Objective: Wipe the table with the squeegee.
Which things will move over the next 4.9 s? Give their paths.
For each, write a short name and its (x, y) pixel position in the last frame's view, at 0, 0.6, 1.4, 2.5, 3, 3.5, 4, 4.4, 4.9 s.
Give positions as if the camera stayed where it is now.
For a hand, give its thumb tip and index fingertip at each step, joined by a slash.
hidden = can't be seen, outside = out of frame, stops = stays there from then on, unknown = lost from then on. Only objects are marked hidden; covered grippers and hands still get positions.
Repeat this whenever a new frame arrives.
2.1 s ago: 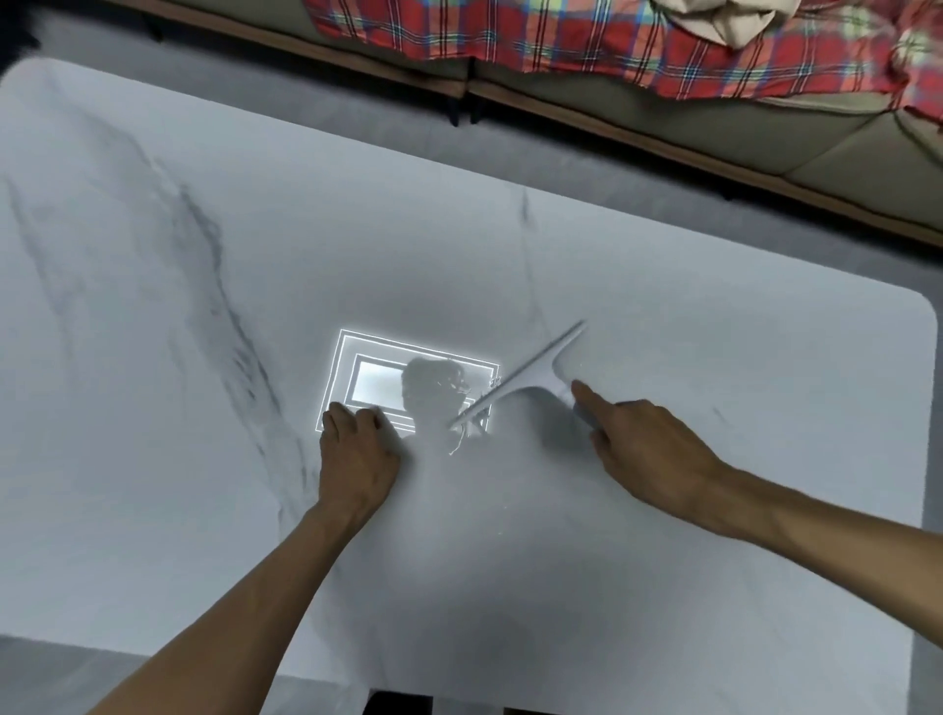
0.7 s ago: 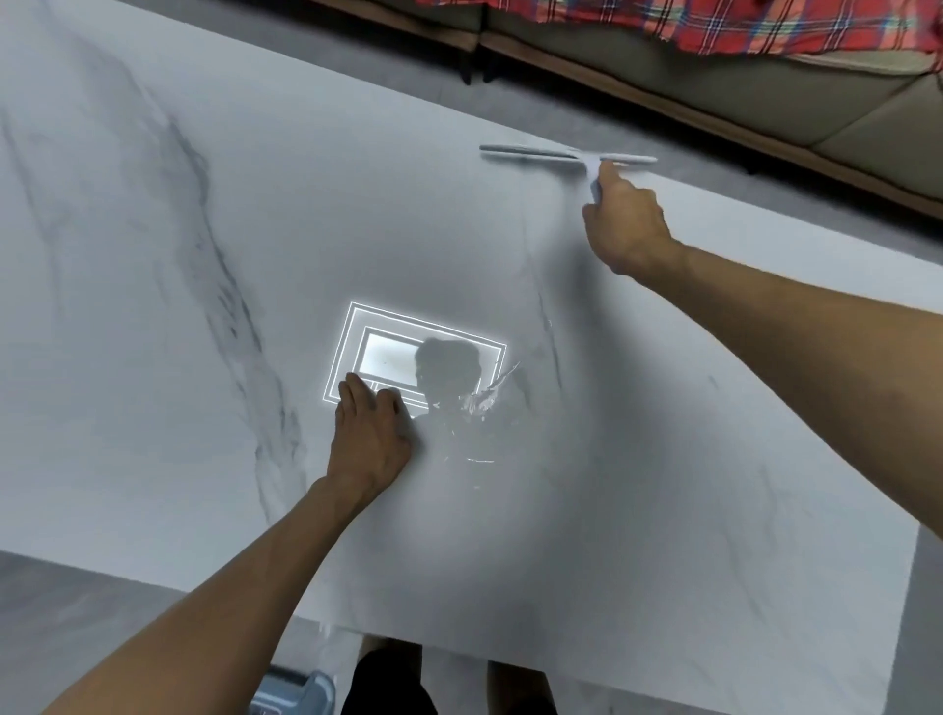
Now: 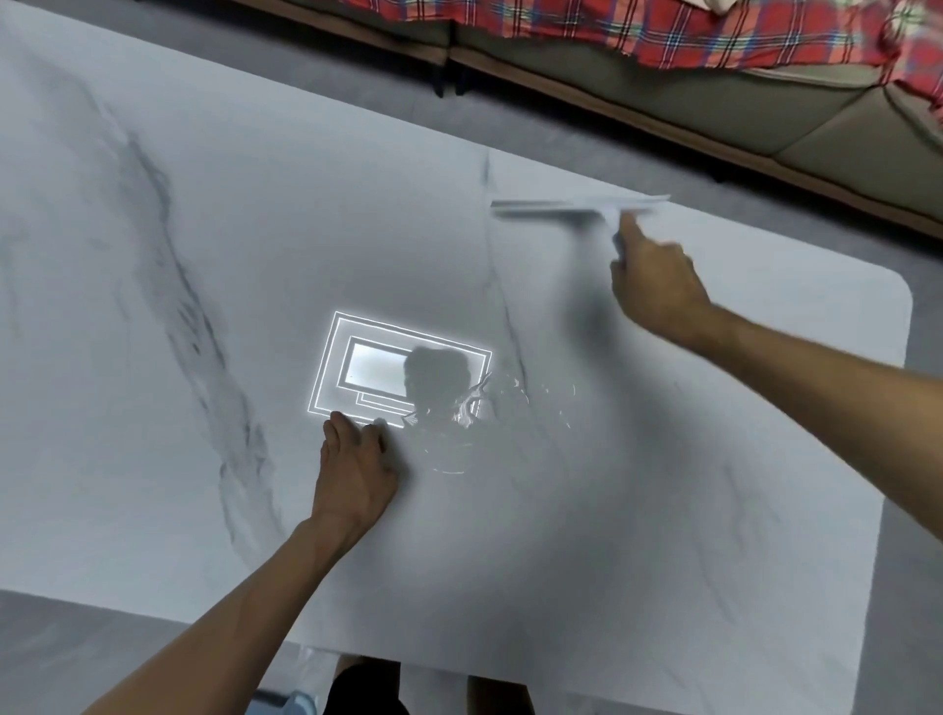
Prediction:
white squeegee: (607, 211) (595, 346) (502, 400) (313, 611) (555, 536) (411, 649) (507, 645) (603, 642) (524, 668)
left hand: (374, 469)/(372, 456) (387, 447)/(349, 432) (386, 487)/(376, 499) (263, 601)/(262, 589) (395, 585)/(404, 566) (326, 621)/(326, 606) (390, 634)/(391, 617) (400, 632)/(400, 617) (401, 632)/(399, 621)
right hand: (626, 258)/(629, 210) (617, 385)/(621, 332) (597, 473)/(559, 422) (403, 583)/(357, 569) (646, 573)/(618, 532) (485, 657)/(456, 619) (594, 652)/(562, 621) (683, 661)/(643, 617) (593, 657)/(568, 635)

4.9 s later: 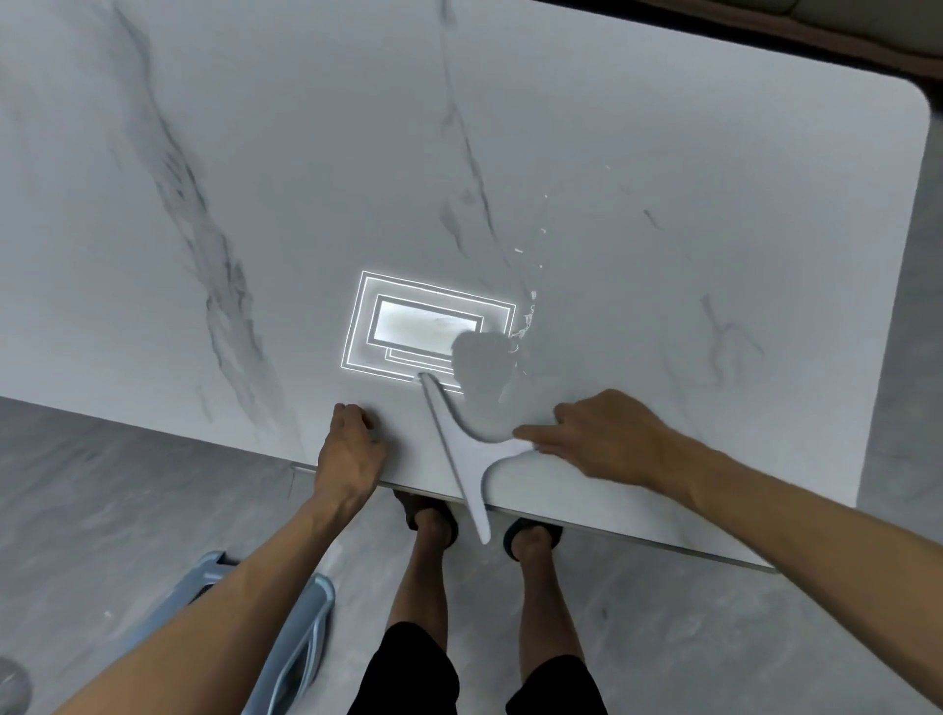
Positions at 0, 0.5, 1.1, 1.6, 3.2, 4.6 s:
white squeegee: (474, 456) (614, 391) (320, 465) (516, 313) (731, 32) (550, 94)
left hand: (368, 440)/(366, 429) (389, 434)/(387, 425) (265, 432)/(250, 413) (351, 363)/(356, 343) (514, 284)/(502, 290) (474, 334)/(470, 318)
right hand: (541, 443)/(520, 431) (691, 380)/(651, 364) (376, 431)/(355, 425) (589, 301)/(564, 291) (748, 61)/(730, 72) (595, 139)/(583, 101)

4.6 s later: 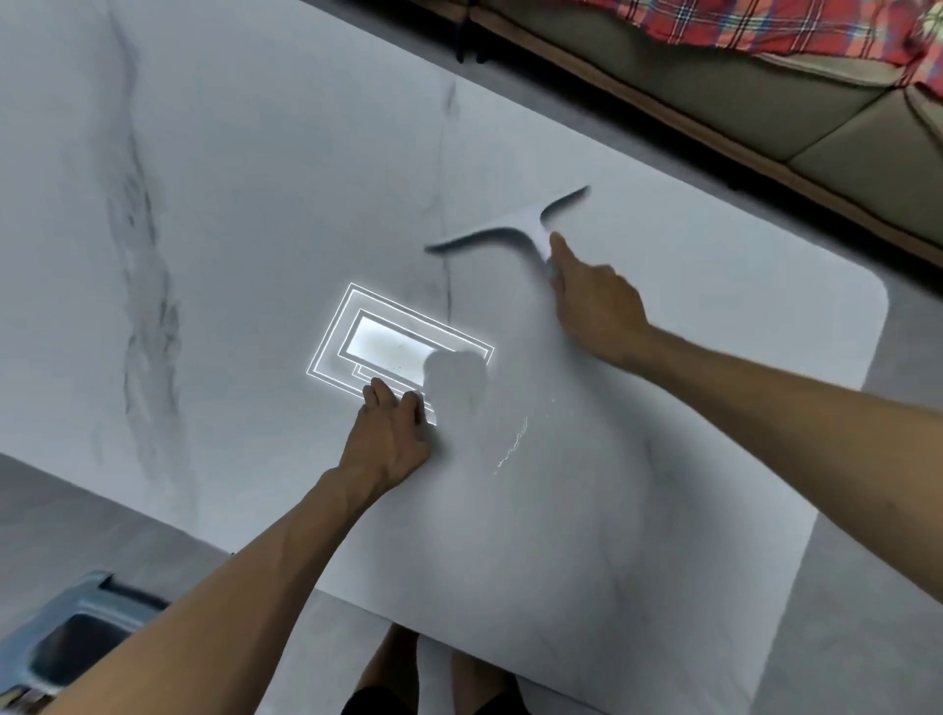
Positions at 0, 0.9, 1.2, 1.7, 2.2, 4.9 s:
white squeegee: (526, 223) (741, 281) (743, 253) (754, 349) (689, 354) (856, 378)
left hand: (404, 439)/(406, 416) (453, 450)/(458, 426) (501, 442)/(497, 438) (490, 437)/(488, 402) (474, 446)/(478, 422) (509, 446)/(517, 419)
right hand: (562, 277)/(559, 235) (776, 320)/(771, 299) (754, 316)/(747, 273) (802, 398)/(791, 350) (721, 443)/(718, 375) (867, 431)/(885, 393)

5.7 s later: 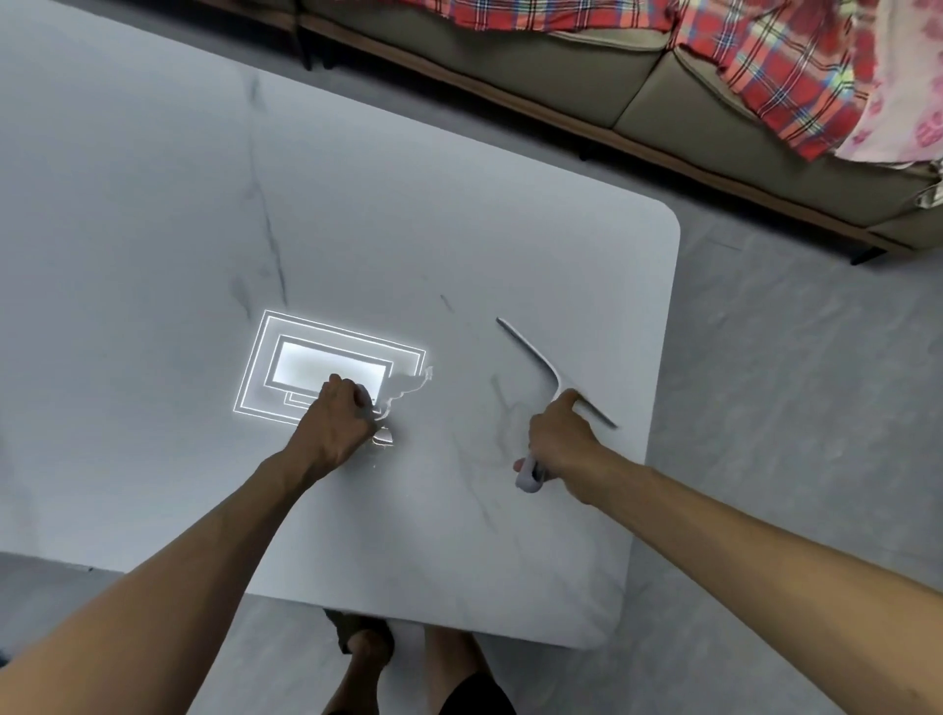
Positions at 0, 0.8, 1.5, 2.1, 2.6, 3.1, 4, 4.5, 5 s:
white squeegee: (561, 382) (188, 555) (492, 427) (252, 579) (423, 540) (311, 606) (515, 492) (457, 616) (561, 612)
left hand: (357, 437)/(341, 437) (152, 548)/(149, 536) (310, 531)/(305, 521) (195, 571)/(183, 551) (291, 586)/(299, 555) (228, 580)/(224, 548) (342, 561)/(355, 533) (394, 599)/(388, 582) (422, 593)/(414, 571)
right hand: (522, 444)/(533, 416) (325, 529)/(251, 514) (575, 468)/(548, 437) (376, 570)/(312, 548) (534, 546)/(486, 518) (435, 587)/(363, 573) (595, 520)/(564, 487) (534, 588)/(494, 581) (619, 594)/(578, 572)

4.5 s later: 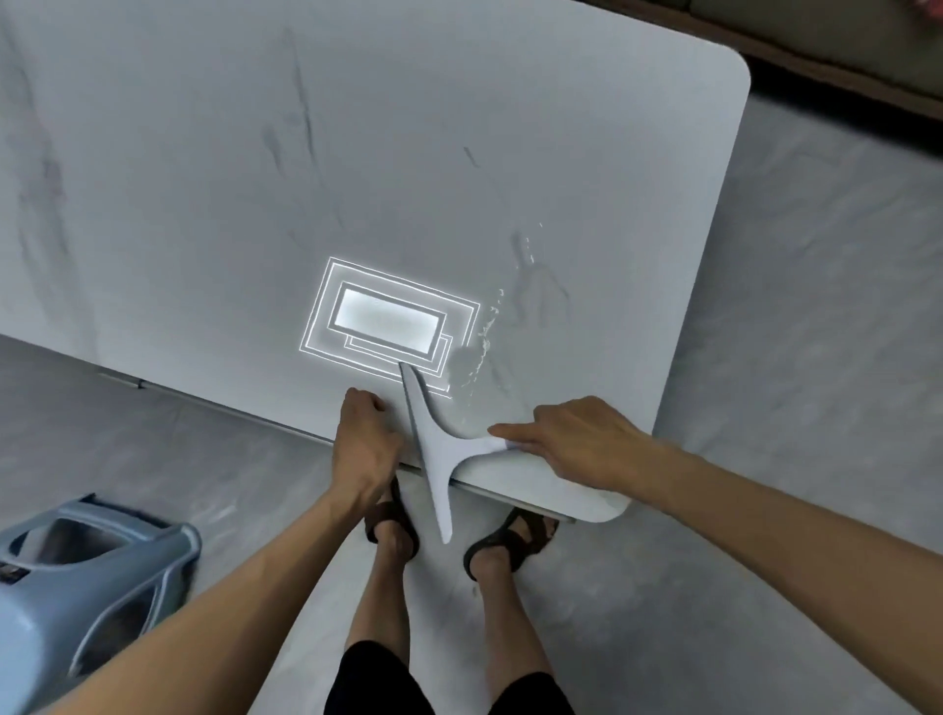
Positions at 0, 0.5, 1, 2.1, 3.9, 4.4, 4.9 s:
white squeegee: (443, 450) (548, 448) (559, 421) (555, 316) (690, 168) (666, 220) (651, 199)
left hand: (385, 432)/(381, 414) (415, 434)/(410, 415) (412, 427)/(405, 406) (416, 402)/(414, 380) (493, 422)/(491, 407) (496, 413)/(485, 402) (454, 451)/(464, 433)
right hand: (527, 435)/(485, 423) (613, 432)/(573, 416) (626, 394)/(590, 381) (639, 309)/(610, 295) (726, 186)/(706, 181) (642, 297)/(664, 289) (637, 253)/(647, 207)

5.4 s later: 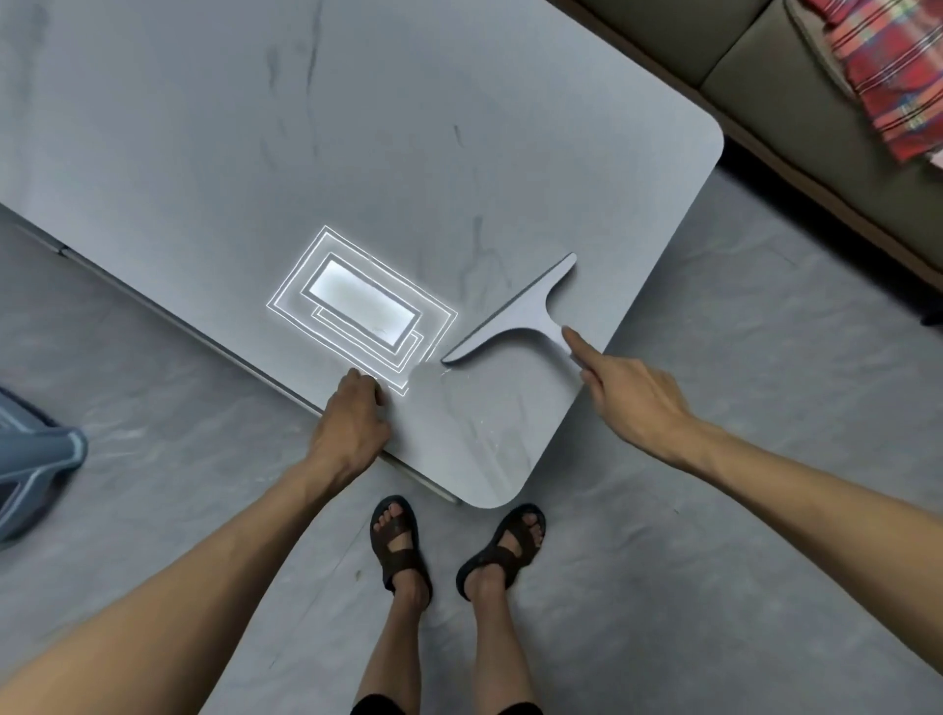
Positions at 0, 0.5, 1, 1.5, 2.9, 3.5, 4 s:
white squeegee: (528, 311) (603, 351) (574, 368) (323, 417) (375, 439) (405, 405) (694, 377)
left hand: (367, 425)/(378, 408) (394, 434)/(405, 419) (373, 409)/(380, 398) (302, 420)/(296, 404) (303, 435)/(302, 418) (352, 440)/(352, 414) (512, 470)/(500, 445)
right hand: (587, 366)/(568, 319) (677, 400)/(652, 360) (654, 405)/(625, 367) (393, 410)/(363, 392) (435, 424)/(400, 412) (480, 407)/(454, 389) (760, 380)/(726, 364)

